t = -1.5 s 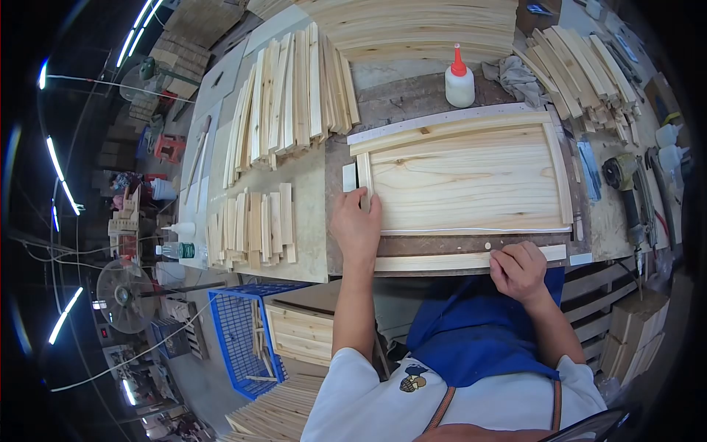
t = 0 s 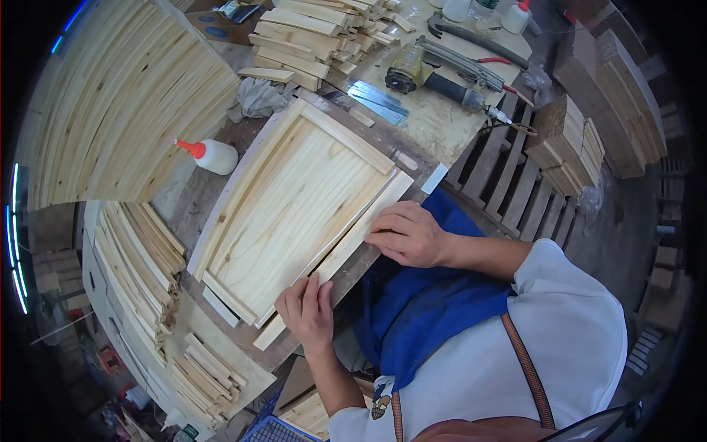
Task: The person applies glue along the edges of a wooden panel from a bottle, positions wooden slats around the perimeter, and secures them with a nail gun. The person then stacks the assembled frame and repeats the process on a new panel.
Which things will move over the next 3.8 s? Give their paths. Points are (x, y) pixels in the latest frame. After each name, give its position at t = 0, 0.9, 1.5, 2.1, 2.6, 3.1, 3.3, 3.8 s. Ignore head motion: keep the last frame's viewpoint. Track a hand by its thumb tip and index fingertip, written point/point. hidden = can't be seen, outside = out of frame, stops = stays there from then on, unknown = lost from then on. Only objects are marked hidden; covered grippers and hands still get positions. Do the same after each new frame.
long straight wooden slat: (337, 256) (317, 253) (300, 273) (317, 257) (318, 255) (315, 259) stops
left hand: (326, 284)/(313, 274) (317, 273)/(303, 262) (321, 268)/(305, 256) (321, 268)/(309, 256) (331, 266)/(321, 250) (333, 268)/(321, 253) (333, 265)/(322, 250) (336, 262)/(323, 248)
right hand: (380, 241)/(370, 237) (369, 219)/(359, 219) (350, 233)/(339, 232) (409, 165)/(403, 155) (386, 201)/(375, 184) (384, 208)/(369, 185) (349, 178)/(336, 148) (357, 163)/(341, 129)

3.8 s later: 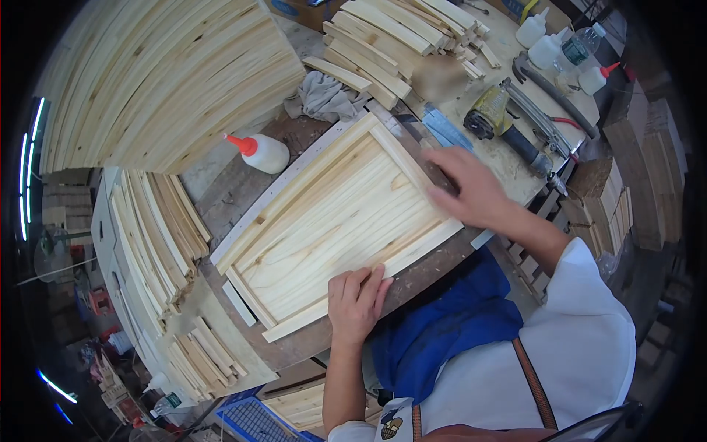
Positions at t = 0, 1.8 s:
yellow-green pneumatic nail gun: (506, 122) (419, 100)
right hand: (437, 190)/(430, 151) (413, 114)/(415, 107)

